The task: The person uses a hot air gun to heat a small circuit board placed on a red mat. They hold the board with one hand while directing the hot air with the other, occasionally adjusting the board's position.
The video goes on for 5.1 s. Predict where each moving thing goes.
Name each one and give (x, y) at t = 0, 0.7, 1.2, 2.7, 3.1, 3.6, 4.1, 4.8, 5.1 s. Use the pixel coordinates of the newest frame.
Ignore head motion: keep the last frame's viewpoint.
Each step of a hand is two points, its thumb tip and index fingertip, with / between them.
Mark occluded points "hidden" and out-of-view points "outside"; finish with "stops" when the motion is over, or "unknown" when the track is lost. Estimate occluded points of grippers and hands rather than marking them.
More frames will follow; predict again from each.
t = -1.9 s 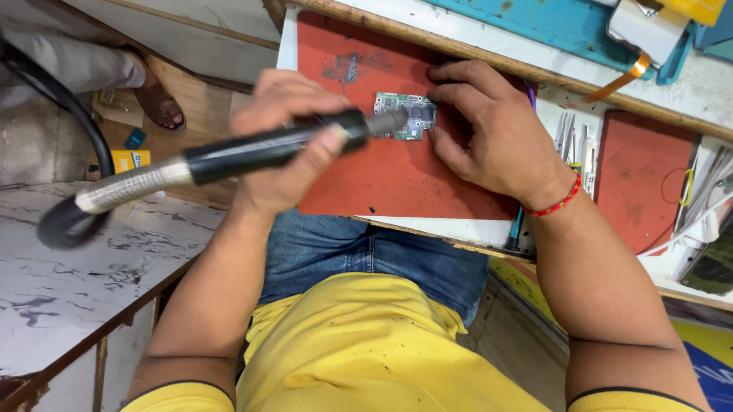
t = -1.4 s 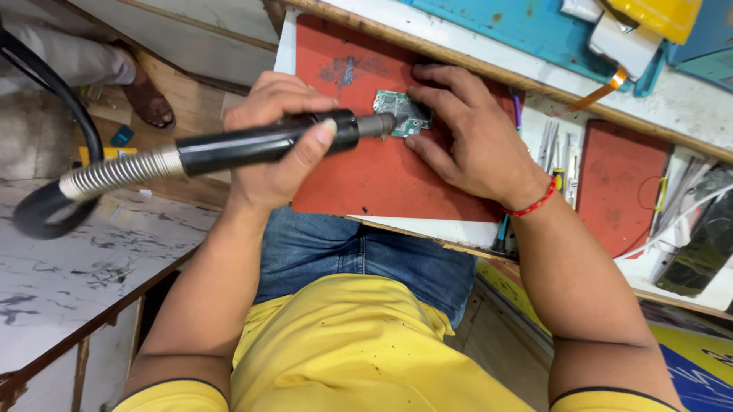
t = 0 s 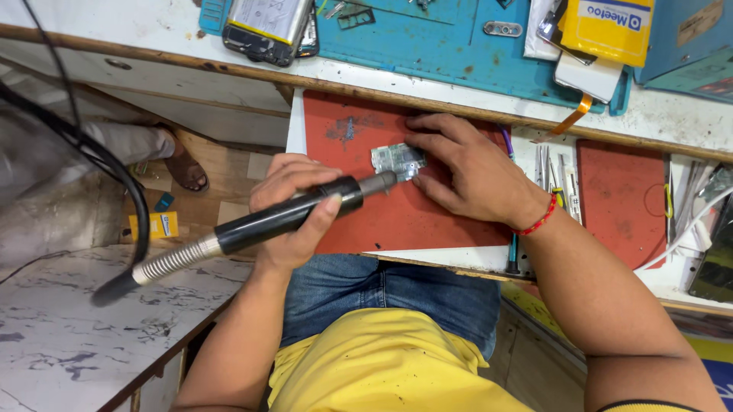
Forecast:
black hot air gun: (273, 219) (281, 220) (287, 224) (284, 227) (261, 209) (267, 211) (275, 218) (275, 213) (275, 221)
small green circuit board: (397, 161) (393, 159) (393, 161) (395, 161) (410, 159) (413, 159) (411, 158) (399, 168) (394, 159)
left hand: (336, 196)/(328, 173) (348, 200)/(337, 172) (354, 206)/(343, 176) (352, 213)/(341, 182) (329, 182)/(319, 160) (337, 189)/(326, 167) (344, 196)/(333, 174) stops

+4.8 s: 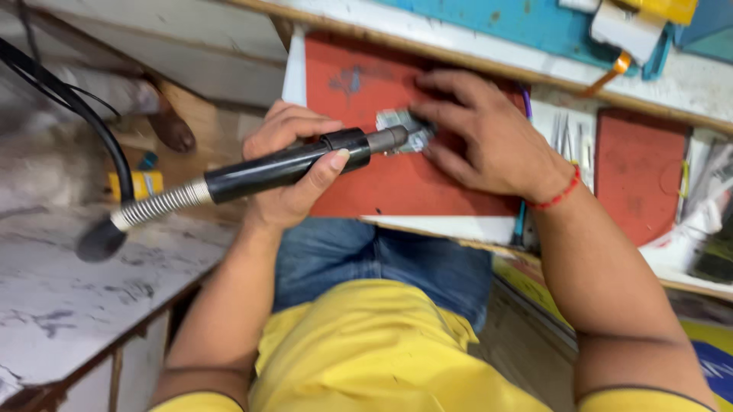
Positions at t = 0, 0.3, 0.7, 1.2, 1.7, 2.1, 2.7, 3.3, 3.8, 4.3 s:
black hot air gun: (269, 171) (269, 179) (272, 174) (283, 183) (283, 180) (280, 176) (279, 165) (280, 180) (276, 175) (272, 178)
left hand: (346, 155)/(333, 128) (345, 157)/(333, 130) (347, 158)/(335, 129) (358, 167)/(347, 138) (361, 167)/(345, 132) (351, 153)/(337, 129) (352, 147)/(336, 121) (353, 165)/(340, 132) (347, 157)/(338, 132) (344, 153)/(330, 129)
right hand: (432, 152)/(416, 104) (429, 139)/(419, 91) (432, 136)/(423, 97) stops

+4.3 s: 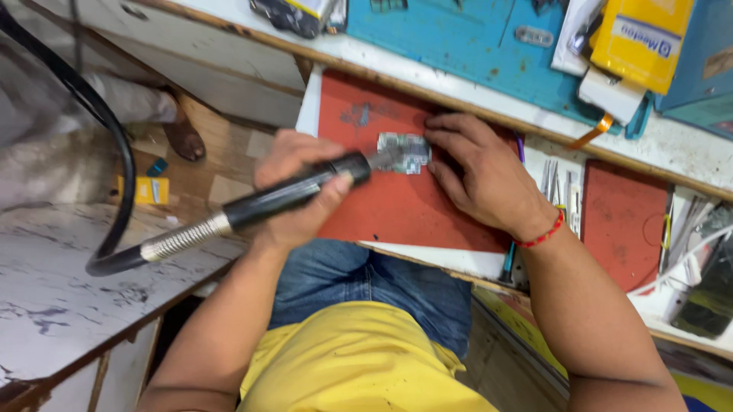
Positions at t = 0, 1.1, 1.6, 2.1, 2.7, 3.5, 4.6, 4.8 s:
black hot air gun: (278, 197) (271, 196) (274, 199) (266, 194) (266, 200) (262, 196) (267, 198) (271, 203)
small green circuit board: (403, 152) (392, 160) (397, 167) (399, 163) (410, 160) (413, 160) (400, 164) (398, 163)
right hand: (432, 168)/(425, 135) (424, 174)/(410, 139) (427, 179)/(416, 141) (429, 175)/(420, 140) (427, 188)/(418, 137) (435, 184)/(421, 137) (426, 176)/(419, 138) (427, 179)/(420, 141)

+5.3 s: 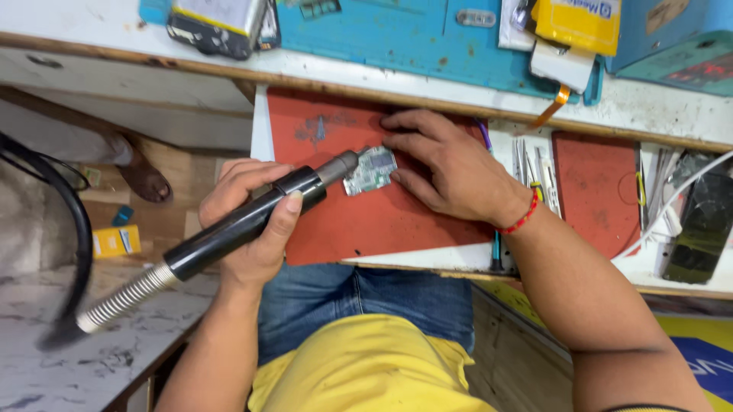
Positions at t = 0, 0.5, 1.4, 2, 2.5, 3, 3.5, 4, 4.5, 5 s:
black hot air gun: (229, 231) (237, 236) (248, 237) (229, 230) (237, 228) (243, 232) (238, 232) (243, 217) (243, 220) (244, 226)
small green circuit board: (370, 171) (364, 171) (365, 166) (374, 166) (382, 153) (379, 155) (369, 161) (372, 159) (376, 157) (380, 158)
left hand: (306, 201)/(293, 178) (317, 209)/(301, 186) (322, 216)/(309, 189) (306, 196)/(292, 178) (303, 194)/(288, 175) (307, 200)/(296, 180) (298, 196)/(286, 176) (299, 187)/(289, 169) (303, 192)/(293, 174) (303, 196)/(293, 177)

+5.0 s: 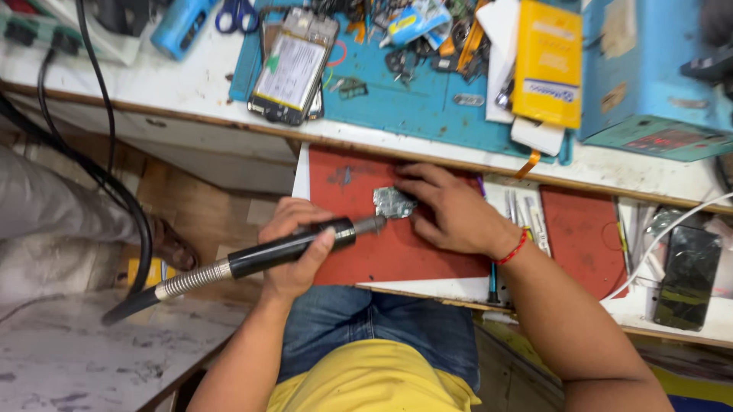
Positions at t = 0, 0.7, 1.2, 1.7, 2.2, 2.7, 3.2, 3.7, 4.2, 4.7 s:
left hand: (330, 230)/(322, 214) (346, 239)/(334, 216) (348, 240)/(337, 213) (350, 236)/(336, 211) (346, 231)/(333, 208) (340, 229)/(329, 208) (337, 230)/(326, 213) (344, 236)/(334, 219) (336, 238)/(326, 219) (336, 232)/(323, 211)

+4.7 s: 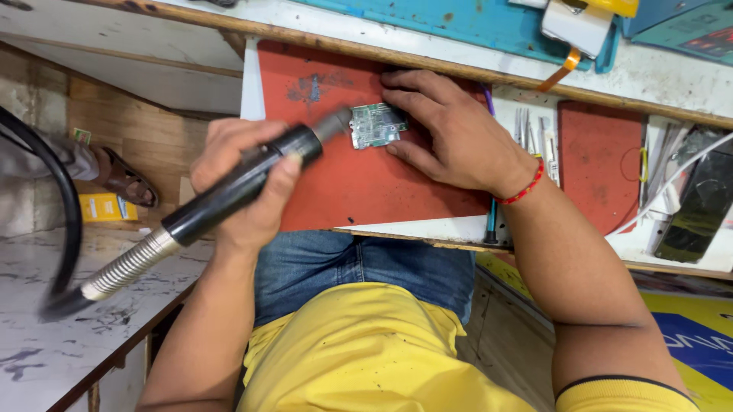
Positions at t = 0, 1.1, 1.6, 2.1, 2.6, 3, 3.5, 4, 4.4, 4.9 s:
black hot air gun: (226, 196) (239, 192) (248, 201) (243, 198) (241, 202) (239, 200) (237, 203) (239, 199) (234, 198) (230, 193)
small green circuit board: (378, 124) (373, 131) (366, 135) (364, 129) (365, 125) (365, 125) (366, 126) (367, 125) (366, 128) (365, 133)
left hand: (304, 166)/(286, 138) (317, 167)/(299, 137) (323, 176)/(307, 144) (321, 178)/(303, 146) (319, 179)/(303, 152) (318, 173)/(302, 151) (317, 176)/(301, 154) (319, 175)/(303, 151) (315, 177)/(302, 152) (311, 170)/(295, 143)
right hand: (396, 150)/(384, 94) (406, 137)/(389, 97) (399, 144)/(384, 108) (396, 141)/(388, 107) stops

